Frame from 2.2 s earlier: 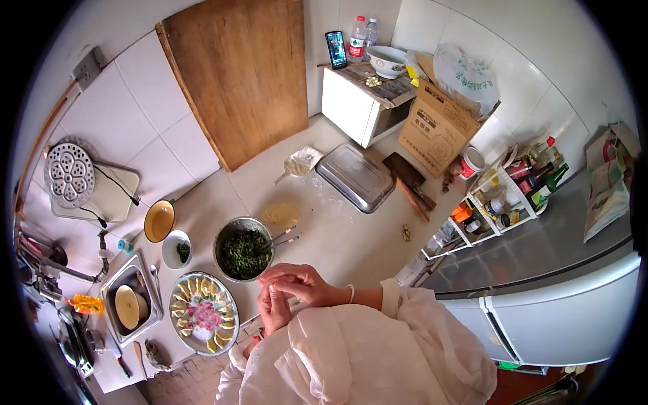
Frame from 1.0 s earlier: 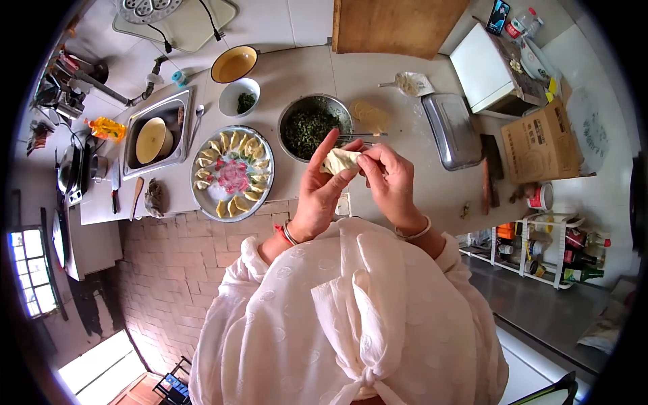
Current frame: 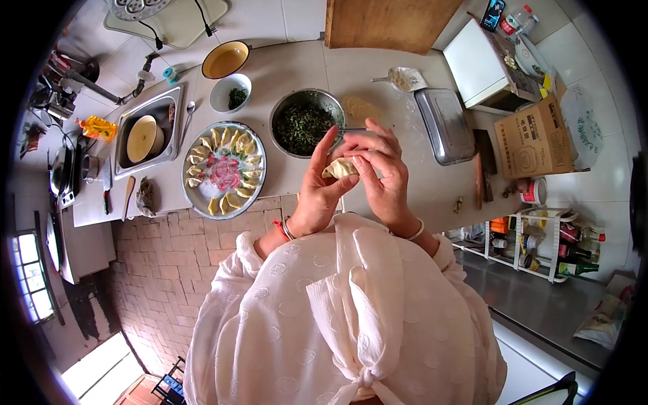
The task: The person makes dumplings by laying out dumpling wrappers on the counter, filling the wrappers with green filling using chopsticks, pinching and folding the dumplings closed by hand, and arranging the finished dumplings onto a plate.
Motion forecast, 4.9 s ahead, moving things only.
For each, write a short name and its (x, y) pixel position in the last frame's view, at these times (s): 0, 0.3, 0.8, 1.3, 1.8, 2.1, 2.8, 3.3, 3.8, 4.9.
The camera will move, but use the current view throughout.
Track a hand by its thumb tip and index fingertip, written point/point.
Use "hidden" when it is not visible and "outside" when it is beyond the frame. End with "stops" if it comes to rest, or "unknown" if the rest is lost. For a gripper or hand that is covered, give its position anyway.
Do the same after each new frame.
pleated dumpling: (340, 168) (347, 168) (357, 160) (355, 161) (354, 163) (348, 158) (351, 162) (320, 171) (278, 175) (283, 173)
left hand: (355, 176)/(335, 129) (362, 177)/(348, 132) (366, 173)/(357, 124) (358, 171)/(346, 123) (357, 175)/(347, 122) (350, 168)/(343, 125) (352, 169)/(357, 142) (310, 169)/(316, 152) (269, 179)/(272, 167) (273, 179)/(271, 165)
right hand: (356, 156)/(350, 155) (362, 157)/(356, 154) (397, 136)/(392, 143) (364, 151)/(373, 155) (361, 149)/(369, 155) (360, 154)/(369, 160) (362, 147)/(373, 148) (321, 146)/(330, 147) (283, 143)/(298, 151) (300, 170)/(312, 173)

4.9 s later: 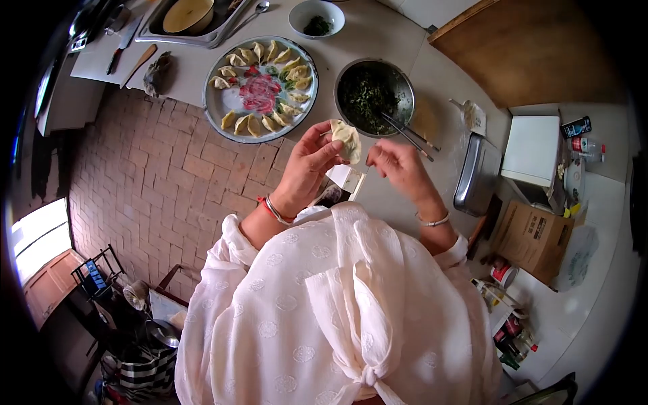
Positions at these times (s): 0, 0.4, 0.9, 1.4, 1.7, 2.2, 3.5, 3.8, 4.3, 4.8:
pleated dumpling: (346, 141) (341, 139) (303, 133) (238, 112) (216, 106) (222, 110) (221, 83) stops
left hand: (336, 142)/(338, 124) (332, 143)/(335, 128) (296, 138)/(296, 120) (240, 125)/(229, 115) (219, 154)/(218, 147) (205, 123)/(203, 118) (368, 156)/(377, 152) (340, 163)/(343, 159) (363, 161)/(368, 159) (368, 161)/(374, 158)
right hand: (369, 152)/(377, 161) (355, 154)/(365, 160) (312, 127)/(319, 128) (234, 100)/(236, 98) (214, 103)/(216, 101) (222, 103)/(217, 101) (437, 132)/(440, 132) (430, 133)/(434, 131) (435, 127)/(438, 123) (435, 125)/(436, 125)

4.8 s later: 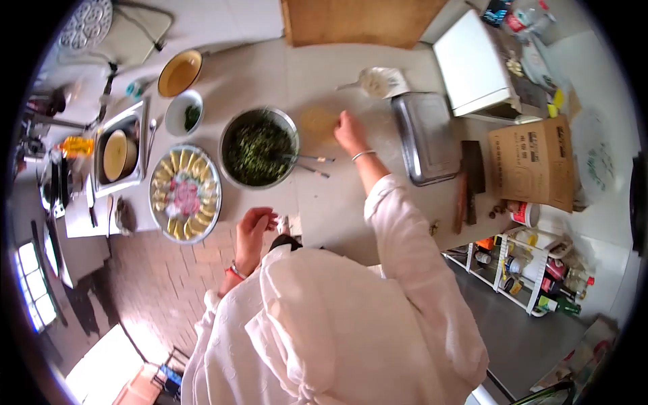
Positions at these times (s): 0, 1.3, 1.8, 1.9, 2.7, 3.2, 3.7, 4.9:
creased round dumpling wrapper: hidden (328, 137) (329, 136) (329, 136) (349, 199) stops
round dumpling wrapper: hidden hidden hidden hidden (335, 128) (330, 126) (336, 131) (344, 212)
round dumpling wrapper: hidden hidden hidden hidden hidden hidden (336, 131) (340, 214)
round dumpling wrapper: hidden hidden hidden hidden hidden hidden (335, 130) (339, 220)
left hand: (265, 217)/(271, 210) (269, 212)/(274, 207) (277, 210)/(283, 205) (281, 208)/(286, 203) (292, 210)/(298, 208) (284, 209)/(290, 206) (287, 204)/(294, 201) (328, 214)/(334, 207)
right hand: (339, 123)/(341, 121) (331, 129)/(333, 127) (329, 136)/(329, 131) (329, 136)/(329, 131) (351, 141)/(354, 137) (338, 122)/(339, 117) (348, 127)/(349, 126) (365, 222)/(358, 222)

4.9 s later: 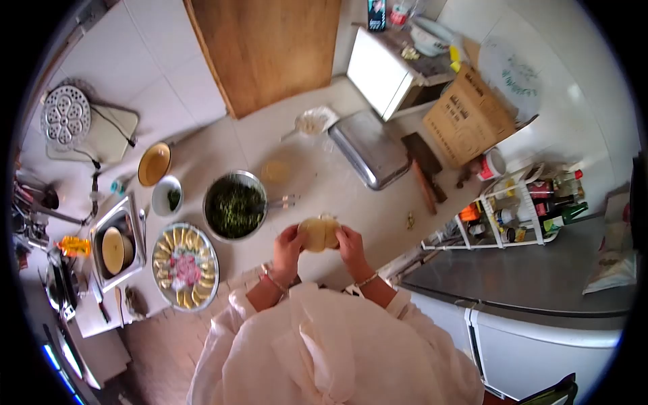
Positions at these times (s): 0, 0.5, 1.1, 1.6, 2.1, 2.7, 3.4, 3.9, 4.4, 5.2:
round dumpling wrapper: (322, 234) (362, 220) stops
round dumpling wrapper: (317, 234) (301, 238) (318, 226) (321, 235) (369, 253) (342, 242) stops
round dumpling wrapper: (315, 234) (301, 238) (316, 226) (311, 236) (310, 252) (311, 252) (318, 254) stops
round dumpling wrapper: (277, 170) (277, 170) (277, 170) (277, 170) (277, 170) (277, 170) (271, 169) (270, 169) (270, 168) (301, 151)
round dumpling wrapper: hidden hidden hidden hidden hidden hidden (270, 170) (268, 170) (269, 169) (301, 151)
round dumpling wrapper: hidden hidden hidden hidden hidden hidden (268, 170) (267, 170) (268, 169) (300, 153)
left hand: (303, 232)/(307, 226) (285, 235)/(292, 230) (311, 234)/(311, 222) (298, 231)/(308, 226) (302, 245)/(309, 243) (308, 256)/(301, 240) (278, 256)/(280, 251) (281, 249)/(285, 244) (280, 253)/(285, 249) (283, 240)/(289, 234)
right hand: (337, 229)/(333, 233) (373, 224)/(378, 217) (318, 231)/(318, 229) (341, 236)/(332, 235) (370, 252)/(370, 249) (348, 230)/(348, 229) (274, 177)/(276, 169) (271, 173)/(274, 168) (270, 170)/(276, 166) (306, 150)/(306, 147)

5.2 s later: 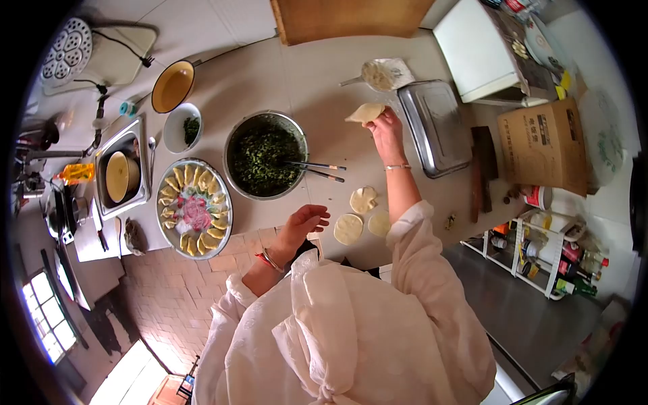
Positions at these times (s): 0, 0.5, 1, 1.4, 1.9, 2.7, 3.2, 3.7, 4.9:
round dumpling wrapper: (367, 112) (374, 183) (380, 208) (371, 214) (377, 164) (366, 158) stops
round dumpling wrapper: (367, 112) (375, 185) (369, 209) (348, 208) (316, 211) (340, 217) (343, 219) (345, 234) (401, 187)
round dumpling wrapper: (364, 113) (377, 188) (369, 213) (348, 214) (315, 216) (338, 222) (341, 226) (341, 243) (329, 242)
left hand: (318, 217)/(326, 210) (382, 201)/(390, 189) (357, 211)/(374, 204) (334, 213)/(351, 201) (294, 214)/(314, 200) (334, 241)/(347, 210) (334, 239)/(335, 204) (333, 245)/(344, 216) (311, 244)/(333, 227)
right hand: (374, 112)/(373, 109) (389, 198)/(393, 188) (398, 220)/(395, 210) (387, 212)/(388, 216) (390, 162)/(387, 159) (343, 244)/(342, 240) (341, 245)/(347, 243) (354, 236)/(356, 237) (413, 188)/(411, 179)

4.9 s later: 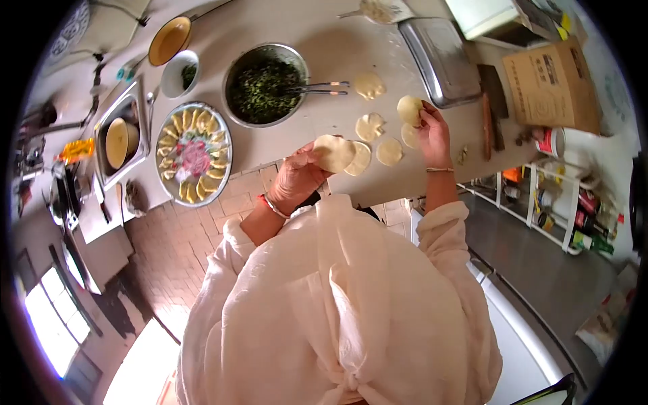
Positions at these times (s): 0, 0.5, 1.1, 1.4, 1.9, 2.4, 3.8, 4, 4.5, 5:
round dumpling wrapper: (333, 153) (310, 159) (262, 154) (268, 166) (248, 164) (243, 140) (247, 124) (248, 111) (250, 100) (245, 105)
pair of dark chopsticks: (319, 88) (319, 88) (319, 88) (319, 88) (295, 75) (311, 69) (331, 87) (328, 80) (296, 130) (293, 96)
left hand: (313, 152)/(337, 138) (299, 154)/(314, 143) (242, 155)/(268, 144) (258, 161)/(273, 148) (236, 157)/(253, 148) (231, 134)/(250, 126) (231, 118)/(252, 110) (228, 107)/(248, 96) (227, 96)/(250, 84) (223, 100)/(245, 87)
right hand: (421, 109)/(418, 101) (364, 135)/(359, 130) (273, 153)/(269, 152) (281, 170)/(278, 167) (287, 68)/(285, 68) (290, 64)/(291, 68) (327, 77)/(321, 77) (325, 70)/(318, 70) (269, 120)/(261, 114) (286, 87)/(282, 88)

